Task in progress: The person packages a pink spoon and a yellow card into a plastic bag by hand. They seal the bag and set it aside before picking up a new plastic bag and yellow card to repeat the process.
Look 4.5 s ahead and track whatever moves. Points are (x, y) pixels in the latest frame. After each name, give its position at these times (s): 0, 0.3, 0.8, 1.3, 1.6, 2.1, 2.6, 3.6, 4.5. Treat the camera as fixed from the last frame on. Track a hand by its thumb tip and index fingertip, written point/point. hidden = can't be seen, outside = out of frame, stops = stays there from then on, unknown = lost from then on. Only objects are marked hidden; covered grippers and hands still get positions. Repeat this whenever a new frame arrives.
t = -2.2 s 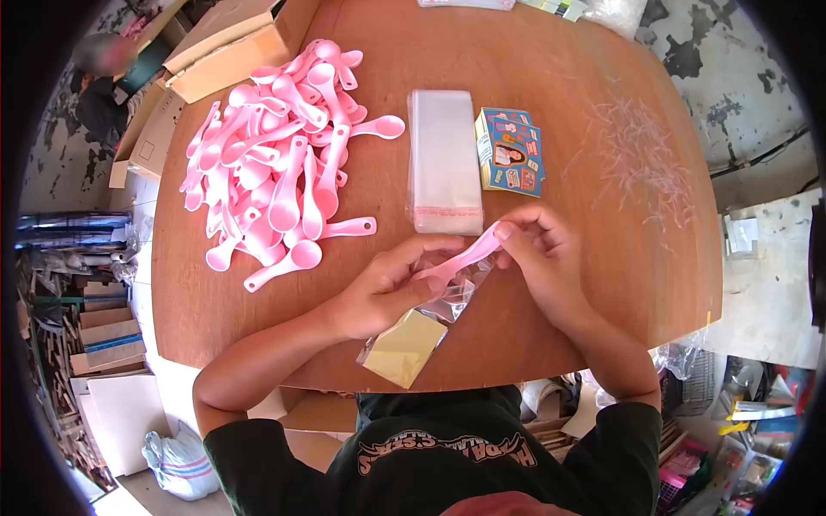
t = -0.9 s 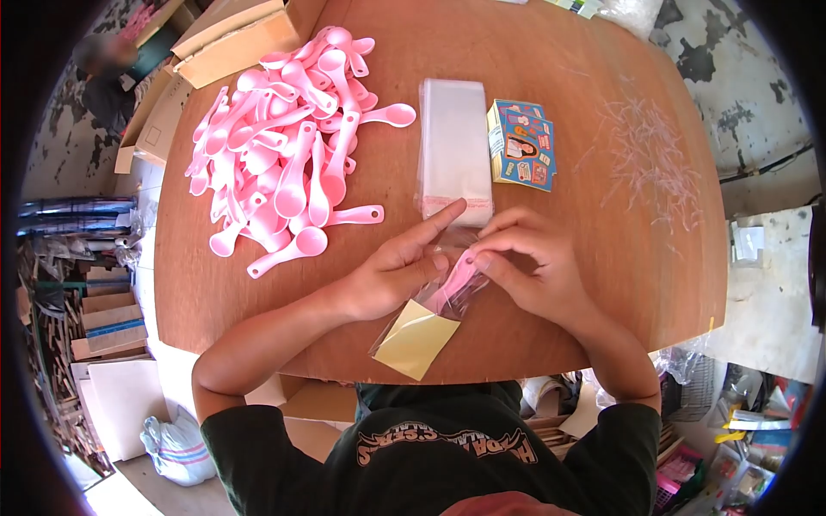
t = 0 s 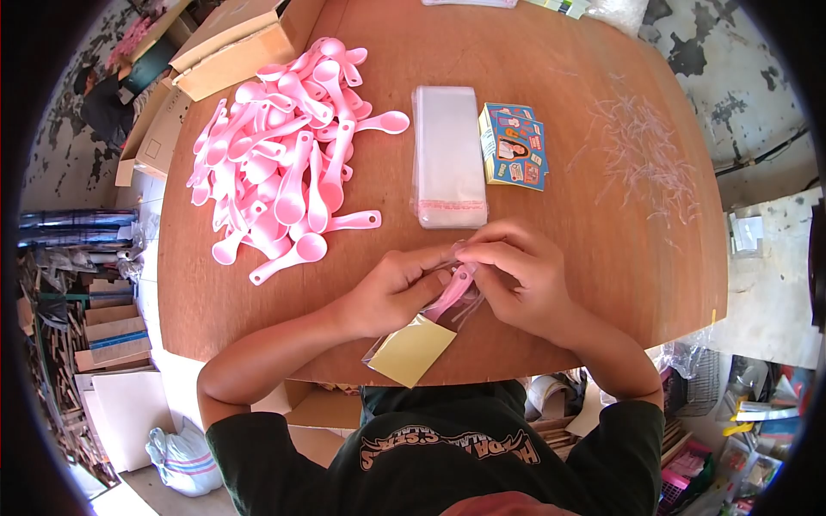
pink plastic spoon: (444, 302) (443, 312) (447, 320) (445, 305) (448, 311) (450, 321) (444, 295) (453, 307) (457, 310)
clear plastic bag: (426, 322) (427, 330) (430, 337) (426, 323) (426, 332) (429, 339) (425, 315) (432, 326) (444, 324)
left hand: (446, 279)/(473, 250) (446, 289)/(474, 263) (446, 300)/(471, 274) (445, 281)/(469, 240) (450, 292)/(474, 264) (445, 302)/(476, 273) (445, 264)/(463, 236) (444, 292)/(476, 260) (452, 284)/(482, 265)
right hand: (475, 265)/(469, 254) (472, 268)/(475, 257) (484, 266)/(487, 265) (492, 249)/(492, 240) (472, 269)/(474, 251) (483, 271)/(484, 266) (478, 254)/(480, 245) (487, 265)/(493, 263) (588, 168)/(592, 165)

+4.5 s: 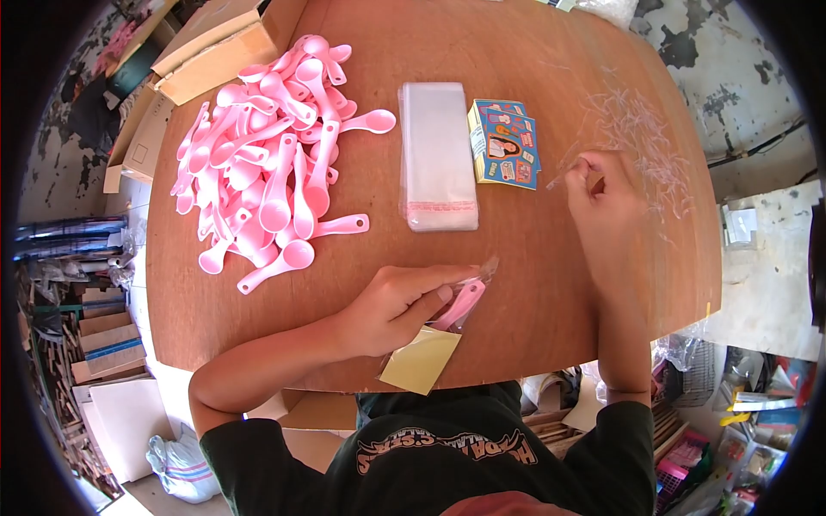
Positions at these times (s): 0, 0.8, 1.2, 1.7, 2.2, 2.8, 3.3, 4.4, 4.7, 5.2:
pink plastic spoon: (450, 316) (451, 319) (447, 317) (447, 312) (447, 300) (509, 262) (526, 255) (454, 240) (443, 262) (440, 250)
clear plastic bag: (438, 332) (437, 332) (433, 328) (432, 324) (430, 312) (485, 264) (556, 283) (465, 235) (446, 257) (443, 264)
yellow card: (419, 360) (418, 364) (413, 358) (411, 355) (415, 343) (462, 291) (503, 265) (450, 281) (443, 307) (446, 294)
left hand: (444, 289)/(475, 269) (445, 291)/(470, 270) (443, 283)/(468, 264) (438, 280)/(465, 260) (431, 270)/(453, 232) (452, 307)/(470, 244) (442, 306)/(432, 219) (444, 285)/(446, 259) (426, 258)/(437, 242) (415, 238)/(420, 228)
right hand: (583, 166)/(587, 163) (553, 172)/(557, 154) (495, 219)/(492, 205) (497, 216)/(495, 202) (475, 256)/(471, 248) (560, 208)/(545, 217) (579, 244)/(586, 241) (462, 232)/(456, 210) (449, 249)/(436, 242) (462, 227)/(451, 225)

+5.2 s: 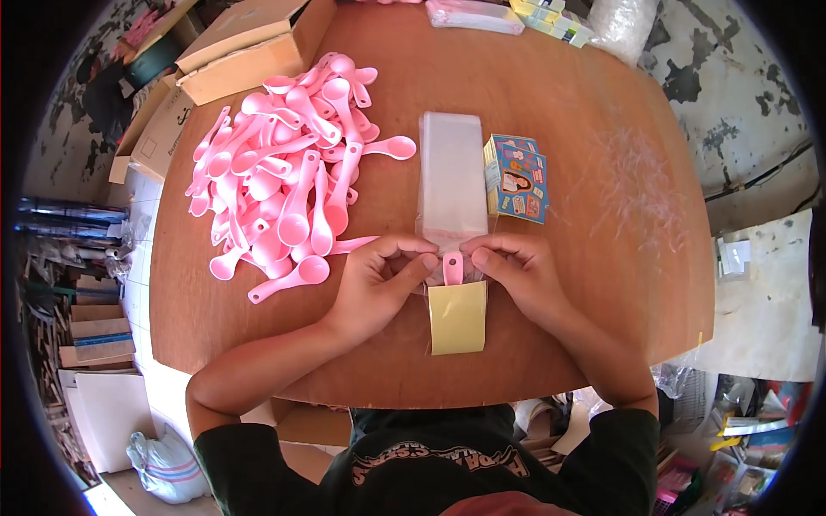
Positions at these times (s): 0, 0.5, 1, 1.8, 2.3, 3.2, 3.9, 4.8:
pink plastic spoon: (453, 276) (449, 271) (446, 270) (447, 269) (453, 263) (454, 260) (454, 282) (453, 248)
clear plastic bag: (456, 289) (451, 293) (446, 295) (448, 294) (454, 287) (454, 285) (457, 309) (457, 275)
yellow card: (457, 317) (450, 311) (445, 313) (448, 311) (455, 305) (455, 303) (457, 323) (459, 291)
left hand: (431, 263)/(436, 253) (416, 259)/(429, 248) (410, 256)/(427, 254) (420, 260)/(424, 251) (433, 274)/(432, 231) (431, 275)/(432, 224) (433, 294)/(450, 269) (432, 275)/(431, 219)
right hand: (475, 256)/(464, 253) (482, 258)/(468, 251) (482, 264)/(465, 262) (469, 270)/(465, 261) (474, 264)/(471, 256) (474, 266)/(472, 234) (465, 280)/(461, 266) (477, 260)/(477, 214)

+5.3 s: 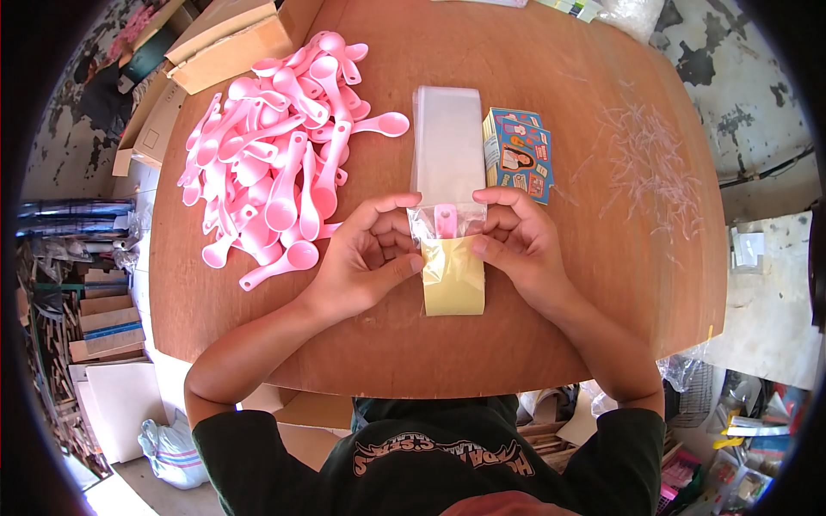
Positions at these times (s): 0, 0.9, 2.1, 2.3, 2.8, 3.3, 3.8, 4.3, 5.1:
pink plastic spoon: (447, 228) (445, 228) (447, 242) (447, 245) (450, 233) (446, 234) (447, 234) (453, 234) (458, 241)
clear plastic bag: (450, 258) (449, 257) (451, 269) (450, 272) (454, 261) (449, 261) (451, 262) (457, 261) (464, 267)
left hand: (420, 263)/(419, 199) (415, 258)/(416, 194) (421, 266)/(425, 211) (423, 268)/(428, 216) (424, 265)/(423, 204) (421, 260)/(418, 200) (423, 262)/(421, 204) (422, 264)/(426, 209) (430, 274)/(438, 227)
right hand: (475, 243)/(475, 198) (473, 244)/(472, 200) (473, 254)/(466, 232) (470, 256)/(463, 237) (476, 242)/(473, 230) (475, 247)/(472, 234) (476, 247)/(473, 233) (481, 244)/(478, 231) (483, 242)/(482, 233)

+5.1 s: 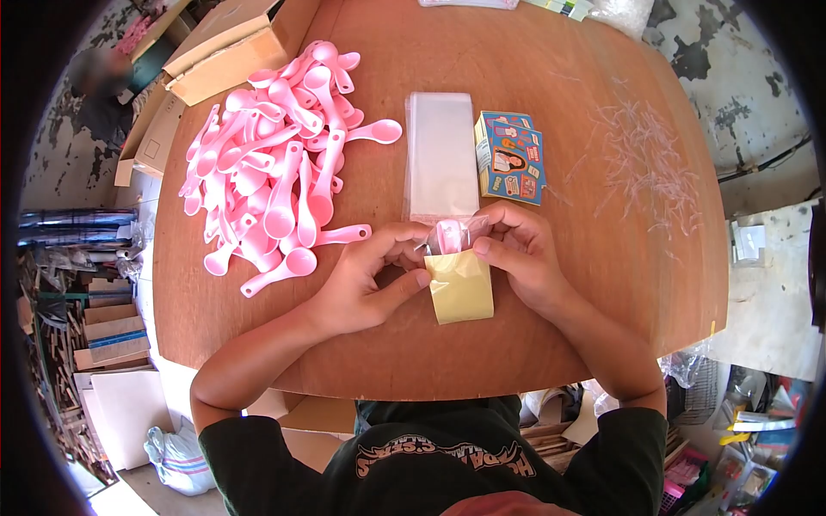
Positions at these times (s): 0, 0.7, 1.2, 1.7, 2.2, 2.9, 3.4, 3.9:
pink plastic spoon: (450, 244) (453, 230) (459, 224) (456, 230) (455, 234) (454, 225) (454, 216) (457, 213)
clear plastic bag: (457, 270) (447, 258) (454, 253) (451, 257) (450, 261) (444, 257) (449, 248) (454, 245)
yellow card: (460, 286) (448, 275) (454, 270) (451, 274) (450, 278) (446, 273) (446, 265) (450, 262)
left hand: (424, 277)/(430, 230) (412, 264)/(411, 209) (424, 279)/(422, 213) (421, 278)/(421, 219) (421, 278)/(422, 221) (417, 272)/(416, 218) (419, 270)/(414, 213) (423, 277)/(420, 216)

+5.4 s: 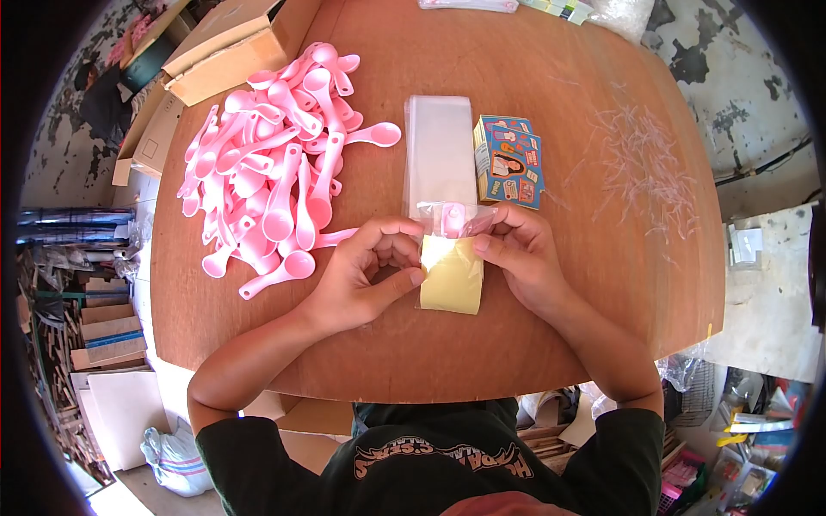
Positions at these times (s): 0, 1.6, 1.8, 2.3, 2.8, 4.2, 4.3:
pink plastic spoon: (453, 227) (447, 243) (450, 234) (444, 242) (433, 350) hidden hidden
clear plastic bag: (452, 257) (452, 272) (451, 261) (441, 266) (421, 367) hidden hidden
yellow card: (452, 273) (454, 287) (451, 278) (442, 284) (409, 384) hidden hidden

